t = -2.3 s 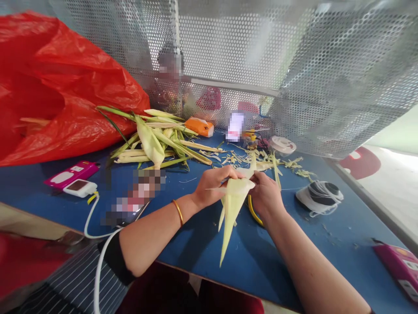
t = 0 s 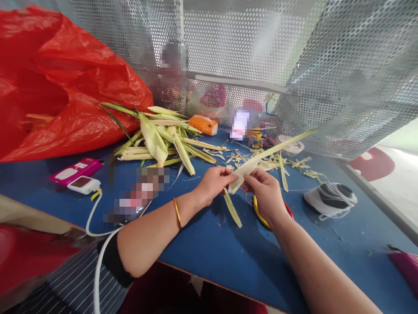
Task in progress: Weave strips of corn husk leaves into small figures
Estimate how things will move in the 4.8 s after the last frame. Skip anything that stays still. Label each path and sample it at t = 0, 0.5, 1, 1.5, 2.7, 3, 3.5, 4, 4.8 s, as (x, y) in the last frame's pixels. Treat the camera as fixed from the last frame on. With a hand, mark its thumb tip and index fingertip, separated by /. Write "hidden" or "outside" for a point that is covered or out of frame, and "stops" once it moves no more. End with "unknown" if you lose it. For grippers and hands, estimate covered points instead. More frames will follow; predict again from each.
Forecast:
pale corn husk leaf: (253, 163) (244, 158) (242, 155) (242, 161) (226, 157) (225, 155) (229, 164) (226, 155) (245, 159)
yellow and red scissors: (259, 210) (259, 210) (259, 210) (259, 210) (270, 178) (257, 188) (255, 187) (258, 186) (255, 197)
left hand: (239, 177)/(238, 180) (237, 180)/(237, 179) (235, 176)/(234, 177) (239, 169)/(242, 166) (220, 156)/(220, 163) (220, 155)/(220, 161) (225, 163)/(225, 169) (223, 156)/(224, 161) (235, 165)/(233, 169)
right hand: (242, 175)/(241, 174) (237, 175)/(240, 180) (232, 178)/(237, 182) (262, 167)/(261, 167) (259, 187)/(261, 173) (256, 189)/(249, 182) (247, 186)/(245, 185) (262, 189)/(261, 181) (257, 151)/(258, 151)

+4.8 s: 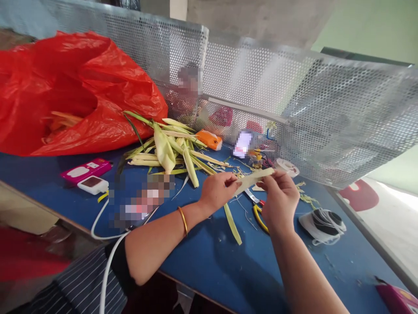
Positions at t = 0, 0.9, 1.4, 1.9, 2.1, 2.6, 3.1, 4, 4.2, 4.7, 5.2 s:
pale corn husk leaf: (251, 178) (238, 209) (240, 210) (236, 211) (235, 208) (234, 208) (233, 208) (229, 207) (228, 206) stops
left hand: (241, 182)/(239, 186) (239, 180)/(237, 182) (241, 184)/(242, 185) (249, 186)/(239, 186) (244, 181)/(239, 185) (242, 180)/(237, 186) (242, 181)/(238, 188) (237, 175)/(235, 182) (236, 174)/(234, 181) (233, 176)/(229, 187) (233, 176)/(230, 186)
right hand: (263, 173)/(264, 173) (238, 187)/(240, 181) (245, 183)/(244, 179) (240, 184)/(241, 184) (243, 181)/(243, 184) (242, 181)/(243, 183) (242, 183)/(244, 186) (239, 182)/(242, 185) (235, 184)/(240, 189) (236, 183)/(238, 191) (238, 184)/(239, 192)

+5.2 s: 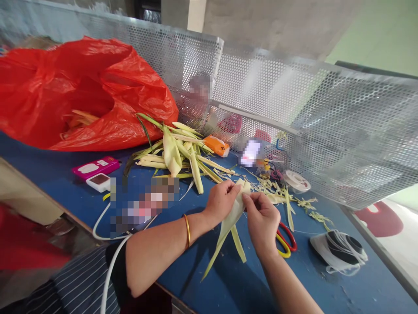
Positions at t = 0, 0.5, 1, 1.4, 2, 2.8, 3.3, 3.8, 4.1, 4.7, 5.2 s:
pale corn husk leaf: (232, 214) (229, 210) (236, 209) (232, 206) (235, 198) (234, 190) (228, 177) (228, 179) (234, 186) (243, 192) (238, 191)
thin corn husk piece: hidden hidden hidden hidden hidden (239, 200) (257, 203) (254, 216) (252, 222) (259, 220) (254, 212)
left hand: (240, 185)/(236, 195) (237, 182)/(233, 192) (241, 186)/(236, 198) (238, 182)/(233, 193) (242, 184)/(236, 195) (240, 184)/(236, 195) (234, 181)/(228, 192) (232, 181)/(228, 191) (239, 185)/(234, 194) (249, 197)/(250, 199) (252, 189)/(244, 194)
right hand: (245, 194)/(245, 203) (237, 194)/(239, 203) (246, 193)/(247, 203) (236, 194)/(237, 202) (243, 195)/(242, 202) (246, 198)/(242, 200) (272, 198)/(268, 197) unknown

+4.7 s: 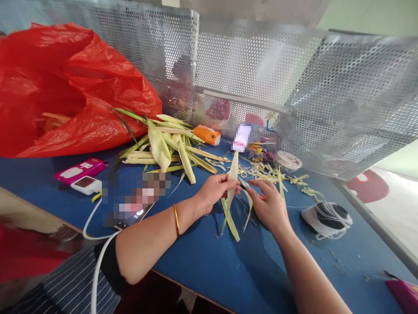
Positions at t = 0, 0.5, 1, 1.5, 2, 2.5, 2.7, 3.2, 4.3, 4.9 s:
pale corn husk leaf: (233, 178) (225, 177) (242, 185) (227, 176) (234, 174) (243, 190) (247, 189) (247, 188) (225, 182) (236, 183)
narrow corn husk strip: (231, 221) (231, 221) (231, 221) (231, 221) (231, 221) (231, 221) (231, 221) (231, 221) (246, 197) (239, 187)
thin corn husk piece: (250, 202) (243, 196) (246, 196) (239, 191) (234, 195) (244, 190) (249, 187) (251, 187) (227, 178) (236, 183)
left hand: (238, 182)/(240, 184) (239, 173)/(232, 180) (240, 184)/(240, 189) (231, 171)/(226, 184) (233, 181)/(232, 187) (243, 188)/(240, 203) (250, 193)/(241, 207) (246, 190)/(238, 205) (226, 178)/(231, 187) (239, 188)/(238, 198)
right hand: (248, 187)/(245, 187) (239, 189)/(235, 193) (255, 185)/(249, 186) (250, 198)/(251, 203) (249, 192)/(244, 194) (252, 188)/(250, 191) (252, 188)/(251, 190) (260, 185)/(258, 188) (243, 188)/(245, 193) (235, 190)/(238, 196)

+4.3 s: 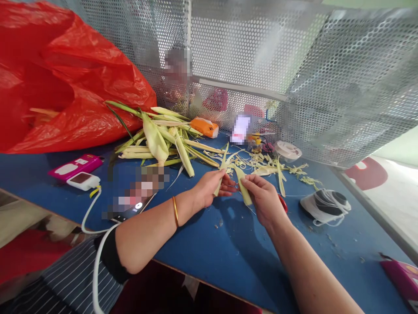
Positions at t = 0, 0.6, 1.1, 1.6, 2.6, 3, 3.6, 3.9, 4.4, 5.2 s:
pale corn husk leaf: (222, 173) (234, 173) (248, 180) (250, 189) (232, 235) stops
rolled layered corn husk: (184, 157) (184, 157) (184, 157) (184, 157) (184, 157) (185, 158) (219, 151) (232, 161) (227, 162) (224, 166)
narrow corn husk strip: (244, 187) (237, 177) (246, 183) (250, 191) (230, 225) stops
thin corn husk piece: (224, 168) (234, 173) (248, 180) (250, 189) (230, 230) stops
long yellowish husk strip: (204, 158) (204, 158) (214, 164) (246, 171) (239, 181) (266, 176) (282, 186) stops
left hand: (224, 170)/(229, 178) (237, 179)/(237, 188) (249, 182)/(244, 200) (249, 193)/(244, 207) (232, 215)/(230, 213) (184, 154)/(177, 156) (221, 154)/(224, 155) (236, 165)/(238, 167) (233, 167)/(235, 167) (223, 165)/(226, 167)
right hand: (241, 178)/(244, 183) (233, 180)/(236, 187) (248, 174)/(244, 176) (273, 166)/(274, 172) (250, 181)/(248, 179) (272, 178)/(274, 170) (237, 178)/(234, 175) (232, 180)/(230, 183) (236, 178)/(234, 177) (257, 171)/(251, 176)

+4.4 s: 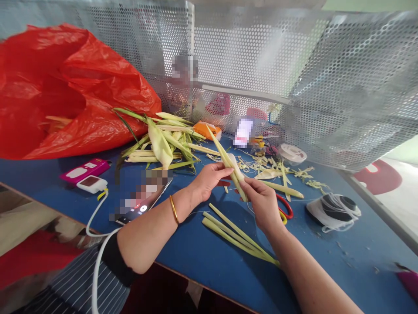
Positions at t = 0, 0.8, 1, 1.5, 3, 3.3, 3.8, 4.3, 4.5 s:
rolled layered corn husk: (230, 166) (227, 170) (218, 163) (232, 177) (243, 171) (244, 173) (241, 173) (239, 174) (237, 172)
left hand: (236, 170)/(238, 170) (226, 168)/(229, 170) (218, 164)/(219, 165) (233, 177)/(235, 179) (235, 185)/(238, 170) (231, 185)/(245, 175) (244, 188)/(237, 185) (237, 177)/(235, 179) (235, 171)/(232, 174)
right hand: (239, 181)/(237, 181) (260, 174)/(254, 179) (264, 172)/(265, 179) (249, 178)/(251, 178) (245, 179)/(246, 186) (244, 179)/(245, 186) (242, 181)/(243, 186) (247, 179)/(249, 186) (248, 179)/(252, 186)

